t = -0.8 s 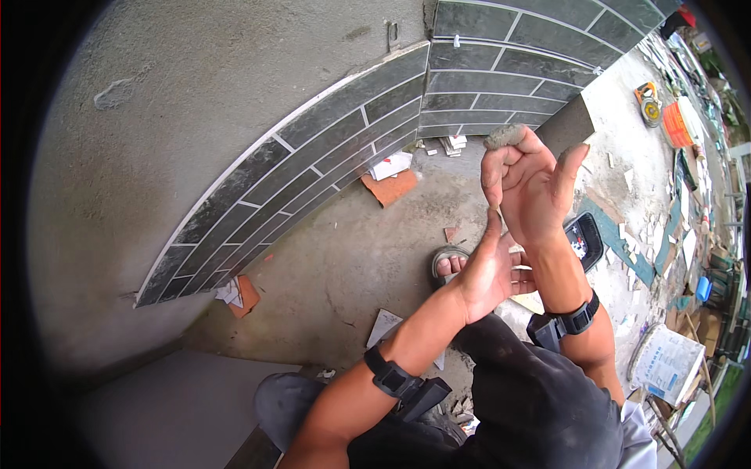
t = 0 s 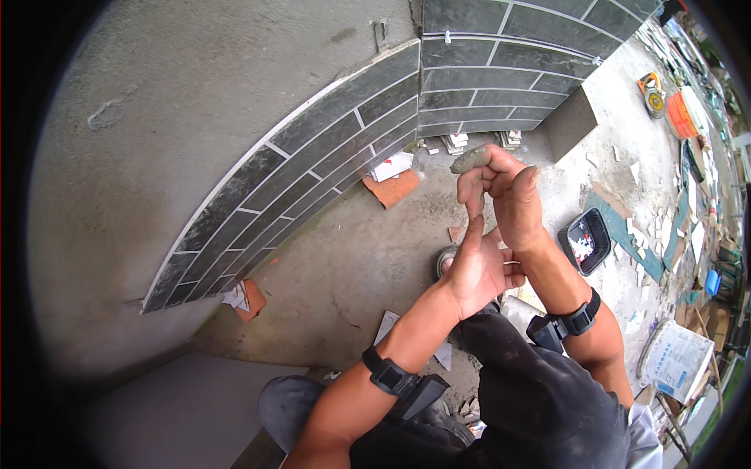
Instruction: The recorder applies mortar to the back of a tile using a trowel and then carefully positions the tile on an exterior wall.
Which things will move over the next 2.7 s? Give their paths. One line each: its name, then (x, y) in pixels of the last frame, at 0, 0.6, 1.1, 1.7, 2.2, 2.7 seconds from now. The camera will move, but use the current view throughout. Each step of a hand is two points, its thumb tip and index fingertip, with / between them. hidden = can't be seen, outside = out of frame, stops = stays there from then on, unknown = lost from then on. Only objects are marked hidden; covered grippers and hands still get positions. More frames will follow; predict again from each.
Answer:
lump of grey mortar: (469, 161) (463, 160) (454, 154) (429, 129) (435, 74) hidden
left hand: (474, 203)/(531, 225) (418, 161)/(388, 116) (314, 154)/(288, 112) (291, 210)/(253, 161) (297, 215)/(256, 165) (330, 223)/(310, 181)
right hand: (546, 175)/(466, 177) (459, 195)/(460, 166) (450, 176)/(449, 158) (409, 135)/(420, 135) (420, 92)/(430, 89) (536, 246)/(536, 222)

